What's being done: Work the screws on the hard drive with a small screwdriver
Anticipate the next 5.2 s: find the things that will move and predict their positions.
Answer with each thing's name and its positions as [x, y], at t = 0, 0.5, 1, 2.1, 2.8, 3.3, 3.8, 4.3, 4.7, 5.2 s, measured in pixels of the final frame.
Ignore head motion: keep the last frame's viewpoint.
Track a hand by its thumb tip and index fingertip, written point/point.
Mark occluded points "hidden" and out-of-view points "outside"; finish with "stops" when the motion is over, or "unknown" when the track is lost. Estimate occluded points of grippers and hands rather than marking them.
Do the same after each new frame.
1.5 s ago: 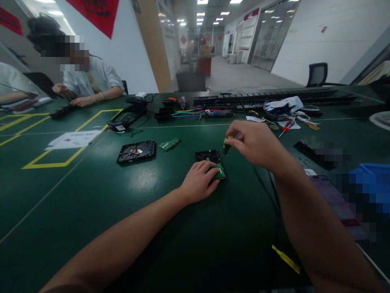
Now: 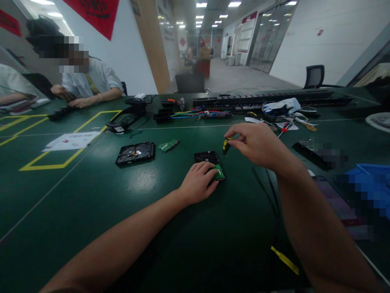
small black and yellow screwdriver: [225, 146] [226, 147] [227, 147] [225, 145] [228, 147] [233, 147] [233, 150] [235, 151] [234, 149] [235, 145]
right hand: [232, 140]/[225, 139] [231, 138]/[224, 139] [232, 139]/[225, 138] [223, 138]/[224, 136] [230, 138]/[225, 139] [240, 141]/[231, 136] [239, 144]/[232, 142] [240, 148]/[235, 144] [238, 147]/[235, 141] [231, 150]/[238, 133]

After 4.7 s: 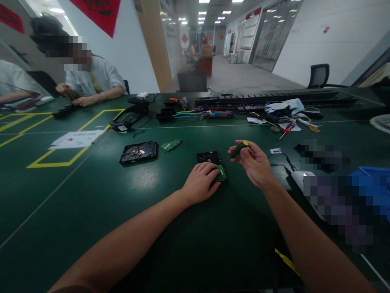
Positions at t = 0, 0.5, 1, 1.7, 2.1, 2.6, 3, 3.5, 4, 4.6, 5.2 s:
right hand: [241, 148]/[238, 143] [234, 152]/[240, 134] [233, 155]/[242, 135] [233, 155]/[244, 134] [234, 157]/[244, 136] [233, 161]/[241, 140] [233, 157]/[244, 136] [232, 160]/[245, 140] [234, 159]/[246, 142] [232, 158]/[243, 140] [232, 159]/[241, 141]

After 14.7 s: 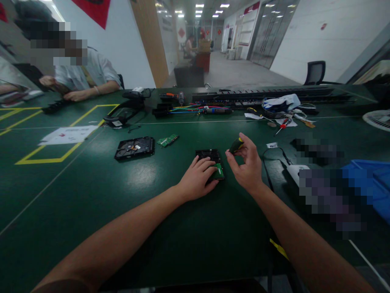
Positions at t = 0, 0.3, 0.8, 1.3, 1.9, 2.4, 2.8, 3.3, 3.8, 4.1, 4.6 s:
right hand: [228, 154]/[240, 134] [230, 153]/[240, 133] [230, 153]/[244, 135] [229, 153]/[243, 135] [231, 152]/[243, 131] [230, 152]/[237, 133] [226, 151]/[234, 135] [230, 150]/[233, 132] [225, 149]/[234, 134] stops

